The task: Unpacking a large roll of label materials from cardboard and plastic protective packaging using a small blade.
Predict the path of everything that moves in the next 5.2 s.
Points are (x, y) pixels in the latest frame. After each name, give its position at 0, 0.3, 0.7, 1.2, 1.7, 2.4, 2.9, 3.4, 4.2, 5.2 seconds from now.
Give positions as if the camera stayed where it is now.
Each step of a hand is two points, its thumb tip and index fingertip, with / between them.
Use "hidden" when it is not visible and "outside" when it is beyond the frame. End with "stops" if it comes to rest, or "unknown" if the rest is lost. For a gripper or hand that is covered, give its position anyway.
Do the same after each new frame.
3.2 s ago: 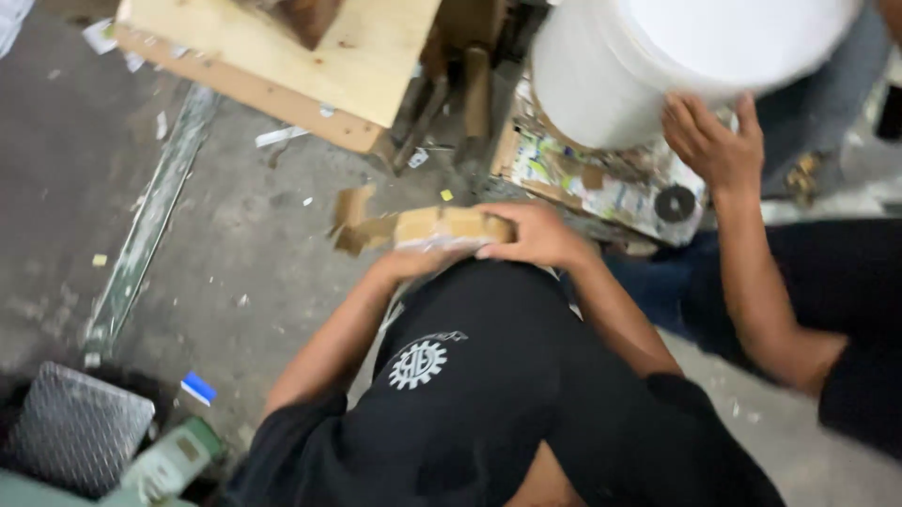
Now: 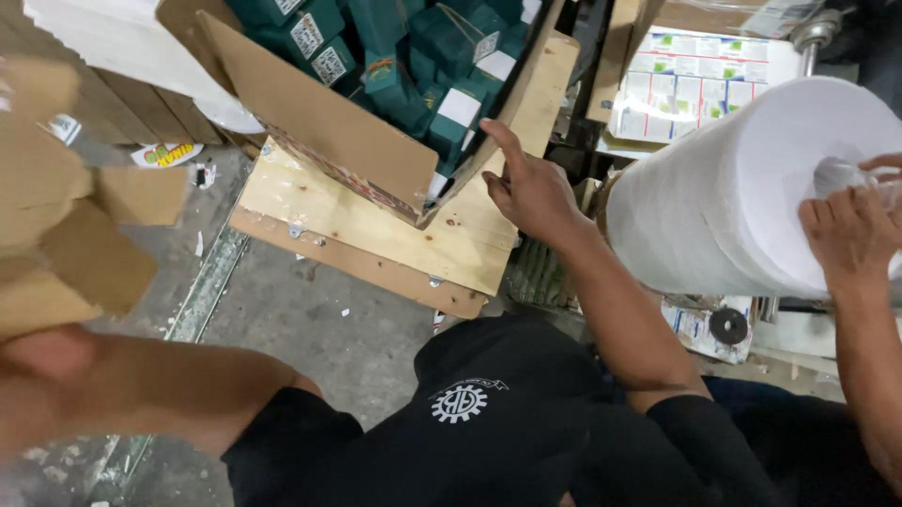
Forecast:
round cardboard end cap: hidden (47, 121) (58, 59) (148, 51) (277, 62) (290, 79) (262, 53) (273, 23) hidden hidden
right hand: (487, 181)/(490, 120) (474, 174)/(475, 109) (470, 174)/(473, 107) (473, 174)/(479, 106) (476, 172)/(485, 107) (471, 170)/(481, 105) (467, 169)/(473, 102) (468, 172)/(506, 106) (571, 452)/(568, 442) outside

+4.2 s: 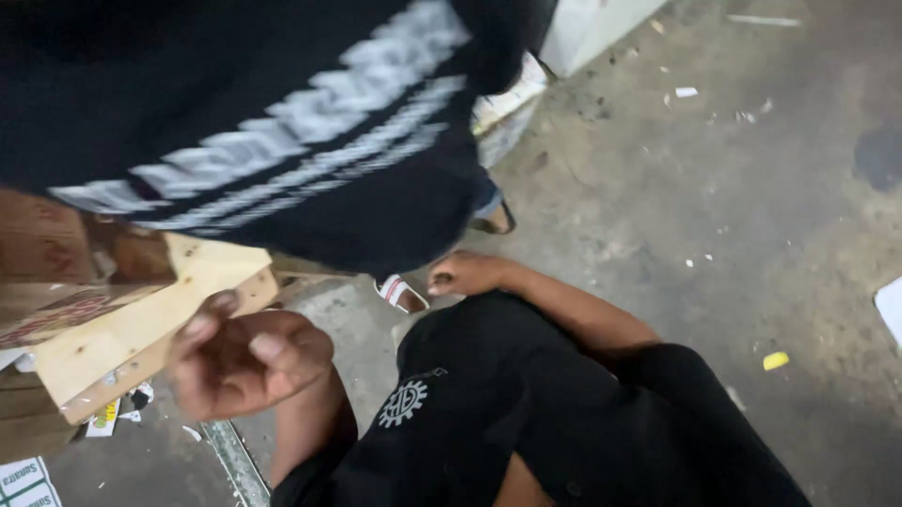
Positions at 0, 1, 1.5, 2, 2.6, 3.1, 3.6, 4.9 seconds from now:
small metal blade: hidden (684, 164) (601, 24) outside outside outside outside outside
left hand: (250, 334)/(170, 368) (505, 184)/(503, 188) (500, 206)/(496, 220) (561, 172)/(558, 179) (573, 188)/(584, 194) (568, 191)/(582, 193) (561, 159)/(572, 160) (568, 149)/(573, 156)
right hand: (432, 294)/(436, 288) (671, 167)/(663, 166) (587, 10)/(580, 16) outside outside outside outside outside

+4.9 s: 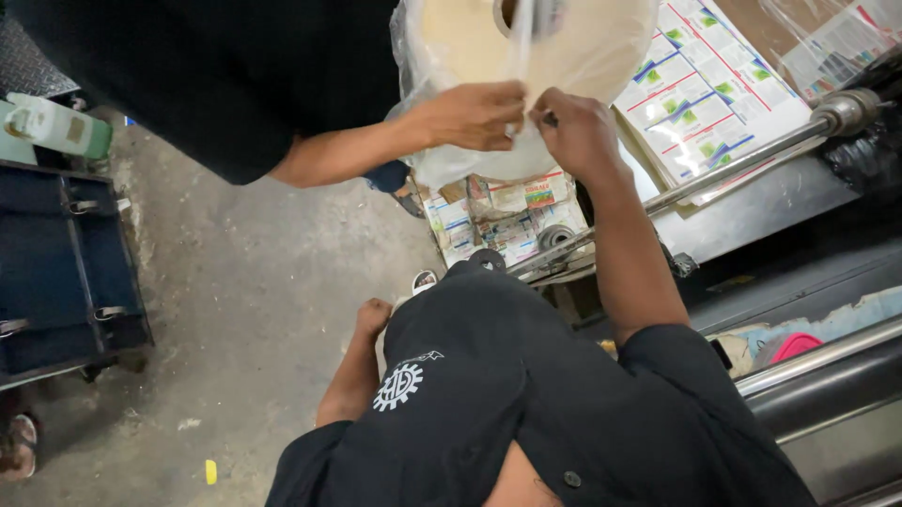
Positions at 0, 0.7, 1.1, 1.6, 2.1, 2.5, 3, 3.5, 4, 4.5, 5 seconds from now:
small metal blade: (550, 120) (656, 163) (619, 193) (605, 181) (603, 191) (585, 215) (575, 231) (566, 230) (558, 231) (551, 217) (584, 209)
left hand: (388, 301)/(385, 307) (391, 295)/(390, 304) (399, 298)/(396, 304) (409, 305)/(402, 306) (407, 303)/(398, 304) (404, 301)/(401, 303) (400, 297)/(398, 300) (406, 303)/(403, 306) stops
right hand: (535, 117)/(545, 109) (632, 156)/(654, 140) (623, 181)/(617, 164) (605, 186)/(596, 175) (600, 196)/(591, 185) (582, 215)/(579, 217) (564, 232)/(568, 230) (552, 230)/(558, 228) (546, 232)/(552, 231) (552, 219)/(541, 212) (590, 202)/(586, 198)

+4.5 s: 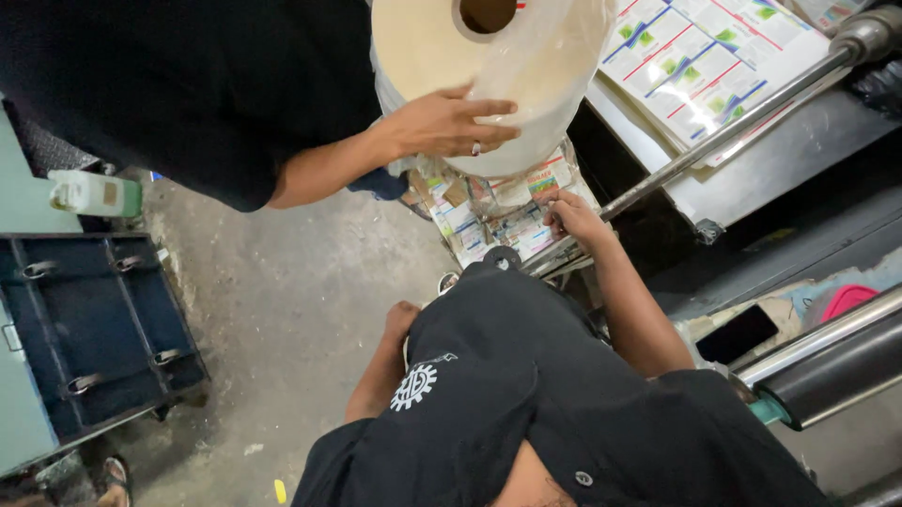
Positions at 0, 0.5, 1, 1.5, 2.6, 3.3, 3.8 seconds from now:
small metal blade: (550, 206) (584, 191) (606, 202) (603, 205) (605, 195) (618, 198) (590, 194)
right hand: (551, 207)/(539, 202) (589, 183)/(584, 179) (617, 179)/(603, 186) (610, 182)/(600, 193) (614, 183)/(600, 184) (608, 186)/(610, 195) (588, 189)/(588, 196)

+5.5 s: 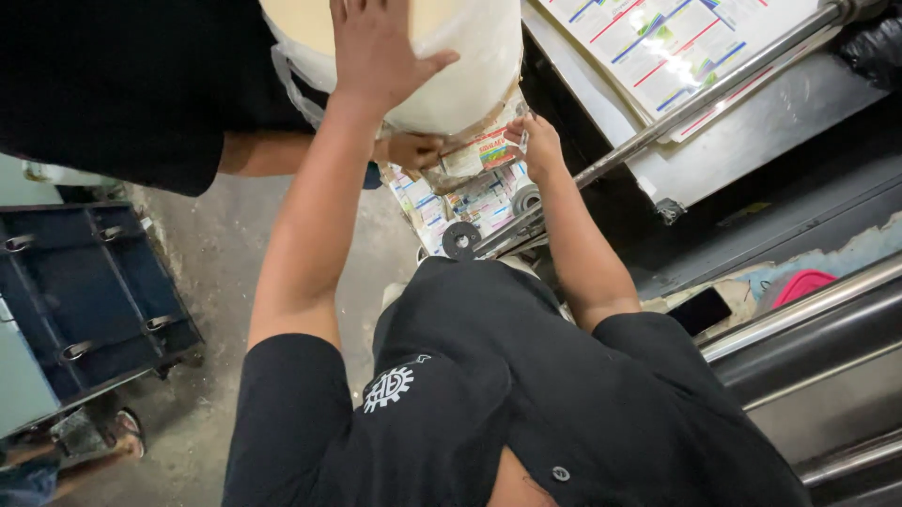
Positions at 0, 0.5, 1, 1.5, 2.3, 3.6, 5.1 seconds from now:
small metal blade: (530, 121) (539, 105) (576, 46) (561, 14) (606, 49) (445, 82) (536, 99)
large roll of label film: (416, 59) (408, 61) (401, 63) (400, 52) (372, 118) (329, 184) (388, 69)
right hand: (528, 115)/(517, 121) (535, 98)/(522, 100) (568, 39)/(554, 37) (551, 10)/(537, 9) (616, 10)/(603, 10) (448, 86)/(438, 83) (536, 113)/(535, 102)

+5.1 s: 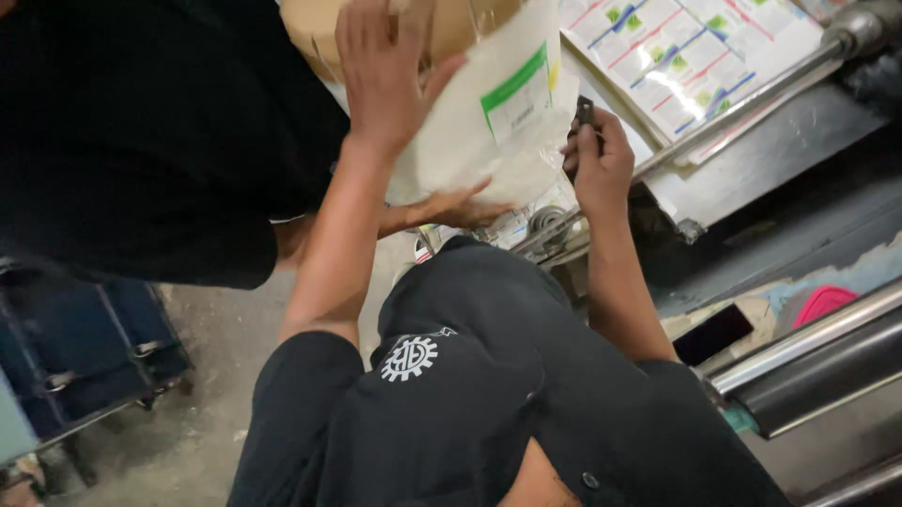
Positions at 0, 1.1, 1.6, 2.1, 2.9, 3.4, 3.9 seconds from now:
small metal blade: (584, 115) (503, 200) (460, 222) (466, 229) (446, 214) (445, 194) (412, 197)
large roll of label film: (451, 85) (406, 160) (395, 182) (387, 183) (378, 185) (378, 181) (385, 165)
left hand: (453, 65)/outside (393, 192)/(376, 159) (397, 199)/(377, 169) (398, 201)/(376, 171) (393, 202)/(376, 174) (409, 208)/(429, 192) (426, 183)/(446, 173)
right hand: (583, 129)/(581, 119) (501, 215)/(504, 200) (457, 232)/(442, 218) (467, 237)/(456, 224) (444, 222)/(449, 219) (439, 200)/(441, 199) (410, 195)/(412, 189)

